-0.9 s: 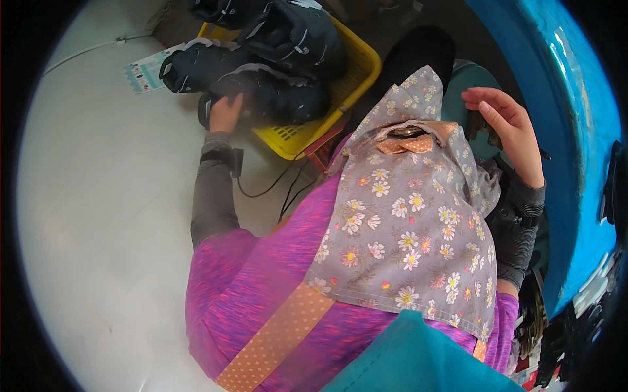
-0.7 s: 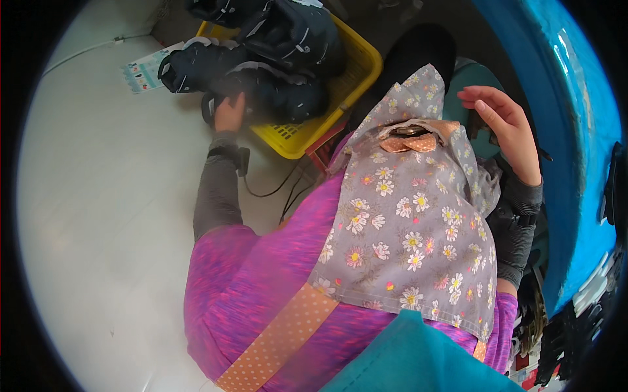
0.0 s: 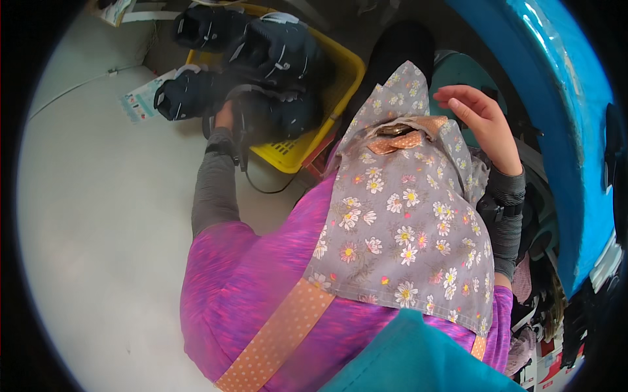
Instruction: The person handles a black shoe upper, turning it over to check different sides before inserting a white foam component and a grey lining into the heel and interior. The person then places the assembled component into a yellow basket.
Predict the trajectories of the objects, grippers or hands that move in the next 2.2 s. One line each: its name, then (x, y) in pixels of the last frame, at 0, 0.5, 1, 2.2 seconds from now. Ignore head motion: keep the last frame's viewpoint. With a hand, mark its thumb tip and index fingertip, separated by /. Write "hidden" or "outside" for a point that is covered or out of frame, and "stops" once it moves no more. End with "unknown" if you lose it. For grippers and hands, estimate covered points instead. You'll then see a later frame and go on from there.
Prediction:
left hand: (232, 99)/(236, 105) (246, 136)/(231, 140) (293, 101)/(291, 90) (526, 44)/(547, 32)
right hand: (452, 101)/(441, 93) (465, 101)/(455, 92) (469, 110)/(460, 102) (527, 48)/(563, 40)

